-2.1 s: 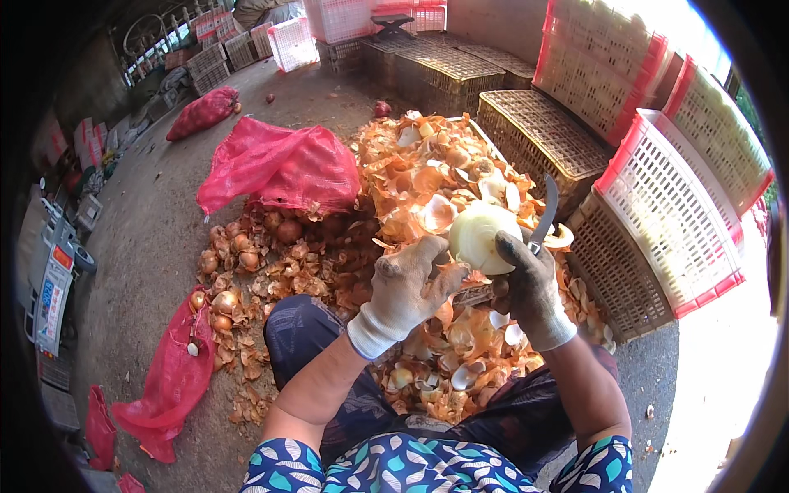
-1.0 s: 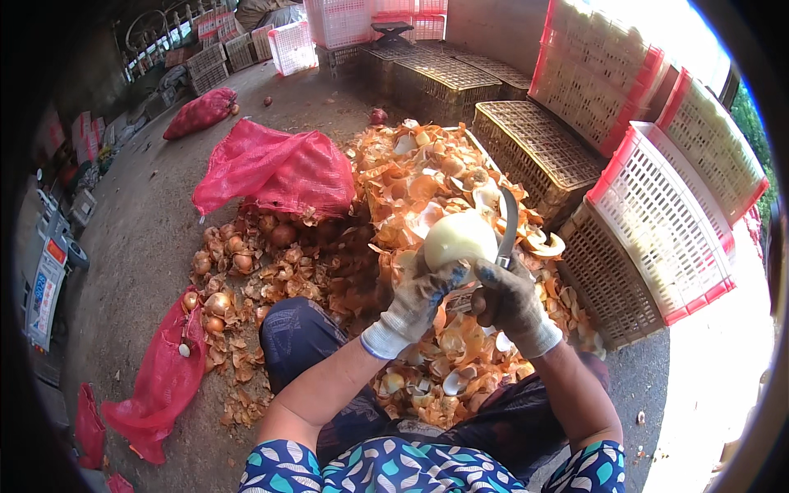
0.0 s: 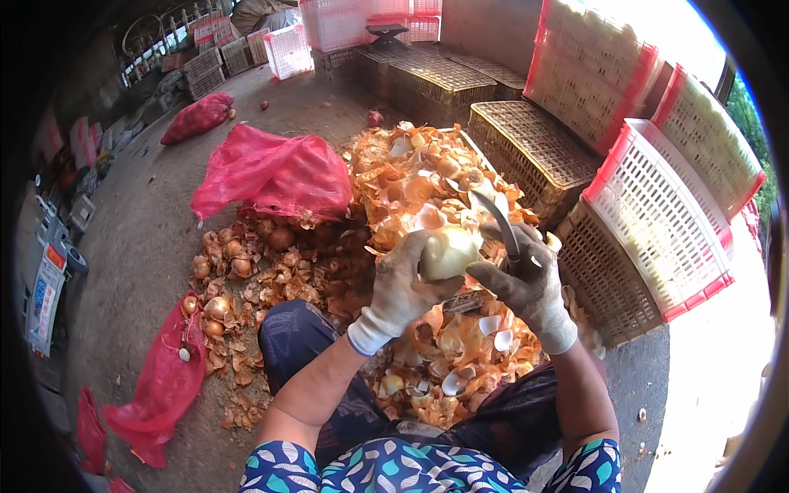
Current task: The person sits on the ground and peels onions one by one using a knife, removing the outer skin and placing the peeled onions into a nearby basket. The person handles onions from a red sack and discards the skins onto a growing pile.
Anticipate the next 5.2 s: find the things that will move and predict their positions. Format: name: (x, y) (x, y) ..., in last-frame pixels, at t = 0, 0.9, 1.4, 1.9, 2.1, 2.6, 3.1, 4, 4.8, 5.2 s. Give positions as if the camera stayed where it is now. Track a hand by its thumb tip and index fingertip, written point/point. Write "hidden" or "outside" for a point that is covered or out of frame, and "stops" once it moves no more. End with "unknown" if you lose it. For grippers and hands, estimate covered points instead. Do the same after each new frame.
curved knife: (507, 233) (489, 239) (498, 234) (480, 251) (512, 223) (504, 228) (529, 224) (568, 217) (516, 201) (477, 203)
peeled white onion: (449, 254) (455, 261) (456, 260) (458, 265) (468, 277) (448, 257) (511, 238) hidden hidden hidden
large yellow onion: (217, 308) (217, 308) (217, 308) (217, 308) (217, 308) (217, 308) (217, 308) (217, 308) (232, 313) (250, 279)
left hand: (461, 279)/(440, 237) (464, 289)/(448, 236) (463, 281)/(444, 242) (461, 290)/(448, 245) (470, 302)/(454, 250) (423, 244)/(451, 240) (419, 236)/(449, 257) (252, 318)/(265, 332) (244, 321)/(232, 313) (233, 281)/(250, 271)
right hand: (473, 271)/(489, 226) (479, 278)/(479, 256) (489, 270)/(481, 263) (483, 279)/(487, 265) (510, 247)/(521, 249) (481, 252)/(482, 239) (531, 224)/(495, 234) (560, 232)/(547, 232) (515, 215)/(507, 222) (472, 226)/(472, 231)

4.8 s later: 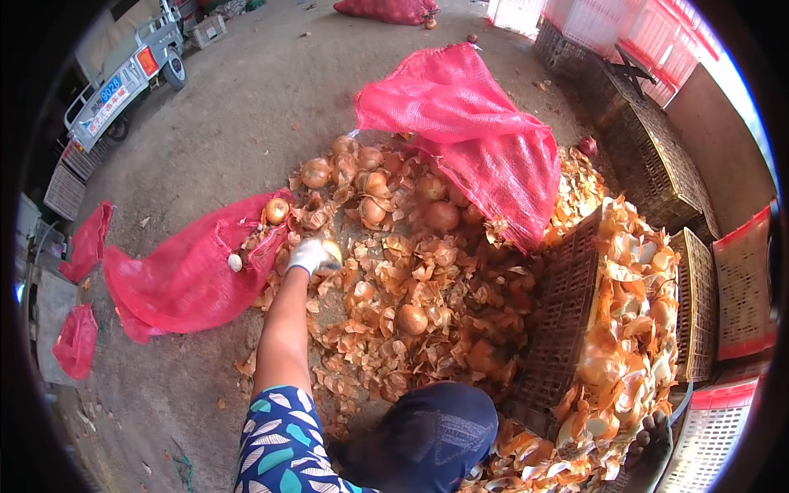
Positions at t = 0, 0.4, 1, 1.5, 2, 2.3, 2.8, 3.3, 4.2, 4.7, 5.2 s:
curved knife: (678, 410) (676, 426) outside outside (641, 470) (651, 462) (660, 484) (671, 442) (656, 467) (637, 447) (665, 469)
large yellow onion: (328, 255) (404, 280) outside outside (675, 484) (668, 479) (650, 492) outside outside outside outside
left hand: (335, 267)/(325, 246) (371, 254)/(397, 247) (640, 465)/(646, 411) outside/(674, 442) (668, 468)/(681, 402) (662, 453)/(672, 403) (638, 465)/(649, 427) outside/(673, 448) outside/(663, 447) outside/(659, 434) outside/(657, 442)
right hand: (667, 419)/(659, 418) (659, 446)/(651, 436) outside outside (627, 484)/(624, 479) (631, 481)/(620, 475) outside (662, 460)/(636, 457) (621, 488)/(634, 484) (617, 473)/(617, 465) (646, 489)/(654, 466)

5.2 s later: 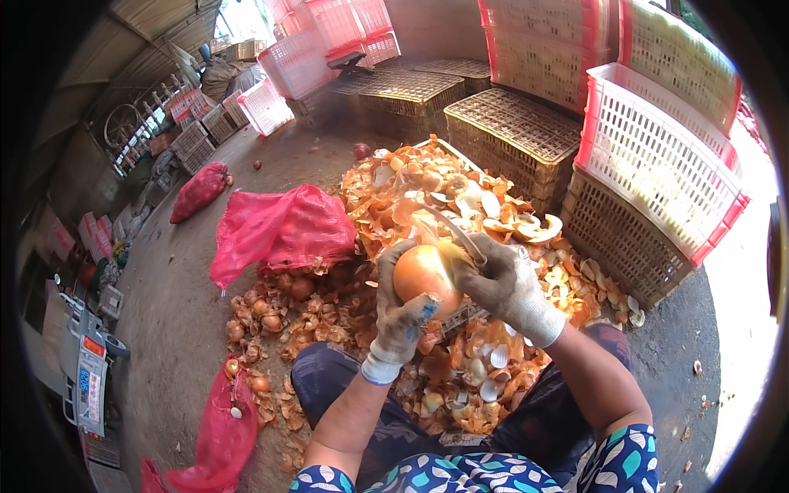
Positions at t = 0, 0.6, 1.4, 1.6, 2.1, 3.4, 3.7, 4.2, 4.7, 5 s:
curved knife: (464, 239) (536, 192) (432, 291) (431, 274) (504, 242) (498, 250) (497, 247) (504, 253) (483, 261) (494, 235)
large yellow onion: (428, 280) (438, 270) (418, 264) (426, 271) (430, 267) (442, 285) (443, 299) (462, 322) (496, 346) (490, 337)
left hand: (430, 299)/(414, 245) (411, 271)/(437, 255) (391, 271)/(420, 252) (403, 276)/(432, 260) (391, 273)/(447, 260) (406, 292)/(447, 264) (422, 309)/(444, 285) (436, 321)/(465, 291) (477, 359)/(495, 320) (455, 298)/(471, 304)
right hand: (453, 268)/(456, 251) (514, 224)/(515, 231) (467, 284)/(463, 263) (476, 271)/(472, 250) (500, 254)/(501, 250) (479, 283)/(481, 290) (503, 268)/(505, 263) (493, 289)/(487, 274) (483, 273)/(488, 267) (476, 261)/(478, 272)

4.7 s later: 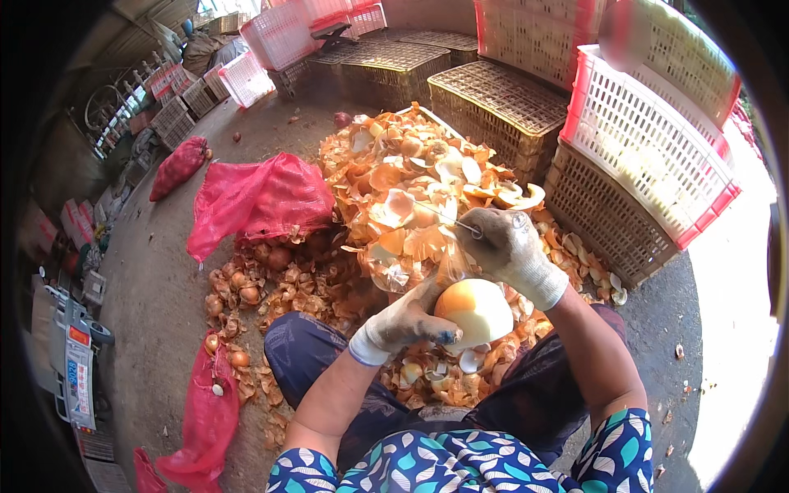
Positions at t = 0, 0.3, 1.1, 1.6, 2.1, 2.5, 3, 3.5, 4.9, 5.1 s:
curved knife: (459, 224) (471, 196) (505, 218) (513, 218) (505, 198) (463, 186) (458, 180) (486, 187) (437, 211) (447, 216)
large yellow onion: (473, 313) (467, 304) (470, 383) (463, 382) (467, 241) (426, 237) (417, 245) (405, 219) (381, 199) (376, 200)
left hand: (453, 325)/(472, 285) (430, 263)/(447, 270) (466, 398)/(471, 372) (472, 387)/(471, 362) (463, 267)/(437, 197) (430, 248)/(430, 202) (400, 228)/(428, 210) (381, 203)/(396, 188) (370, 205)/(364, 182) (354, 201)/(364, 184)
right hand: (459, 236)/(464, 231) (451, 223)/(454, 235) (478, 244)/(478, 251) (493, 246)/(491, 257) (477, 247)/(476, 227) (441, 242)/(444, 210) (424, 238)/(444, 215) (442, 240)/(457, 245) (428, 244)/(430, 249) (446, 223)/(451, 210)

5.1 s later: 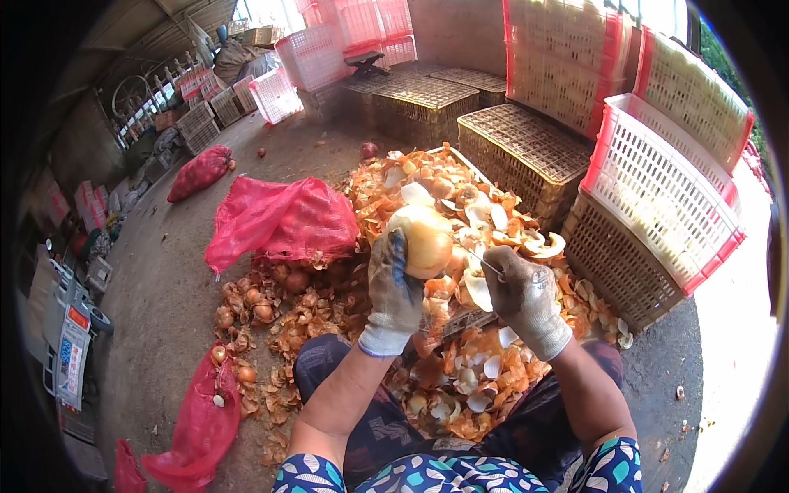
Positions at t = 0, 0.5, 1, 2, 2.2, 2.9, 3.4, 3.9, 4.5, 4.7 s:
curved knife: (485, 264) (512, 217) (533, 216) (473, 282) (502, 239) (525, 242) (544, 221) (526, 244) (536, 256) (519, 259)
large yellow onion: (419, 242) (458, 267) (458, 279) (430, 250) (451, 260) (455, 254) (519, 243) (485, 266) (489, 273) (496, 273)
left hand: (399, 241)/(407, 224) (431, 260)/(438, 239) (429, 256)/(461, 244) (403, 237)/(438, 236) (419, 242)/(452, 238) (425, 242)/(450, 235) (436, 258)/(450, 242) (486, 288)/(467, 245) (490, 306)/(474, 245) (477, 299)/(479, 245)
right hand: (483, 270)/(489, 259) (511, 248)/(517, 251) (503, 241)/(499, 239) (476, 323)/(481, 313) (475, 275)/(481, 258) (504, 270)/(506, 261) (552, 235)/(501, 258) (502, 282)/(506, 241) (498, 304)/(511, 242) (505, 302)/(520, 240)

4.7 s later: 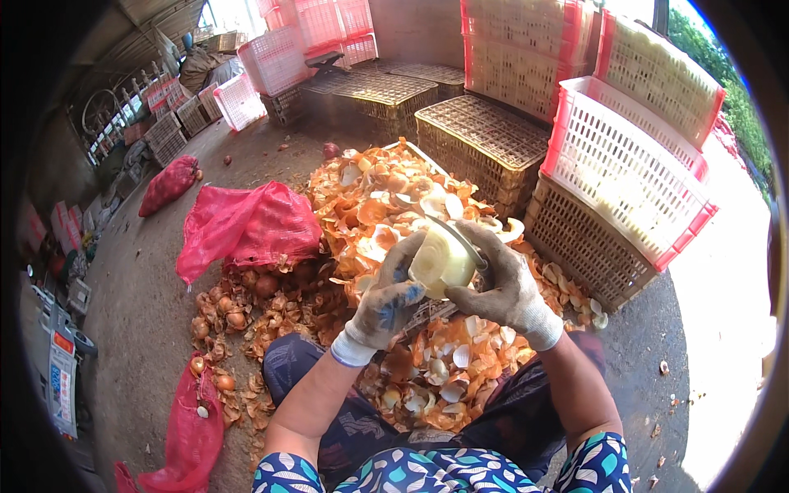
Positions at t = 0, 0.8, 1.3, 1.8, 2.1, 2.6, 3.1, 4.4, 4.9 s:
curved knife: (465, 245) (480, 232) (456, 263) (508, 239) (464, 247) (483, 228) (555, 187) (500, 193) (400, 252)
large yellow onion: (443, 261) (441, 276) (436, 276) (445, 281) (428, 269) (425, 267) (523, 173) hidden hidden
brown onion with loose skin: (226, 382) (226, 382) (226, 382) (226, 382) (226, 382) (226, 382) (226, 382) (238, 377) (233, 292)
left hand: (424, 288)/(426, 235) (429, 281)/(425, 249) (427, 282)/(420, 247) (423, 285)/(433, 249) (408, 269)/(425, 242) (404, 267)/(420, 242) (392, 266)/(396, 235) (232, 376)/(233, 375) (228, 309)/(249, 278)
right hand: (454, 289)/(465, 227) (486, 259)/(476, 245) (464, 291)/(465, 256) (506, 245)/(516, 238) (462, 272)/(461, 267) (476, 259)/(483, 259) (565, 158)/(523, 179) (502, 213)/(497, 217) (396, 288)/(396, 288)

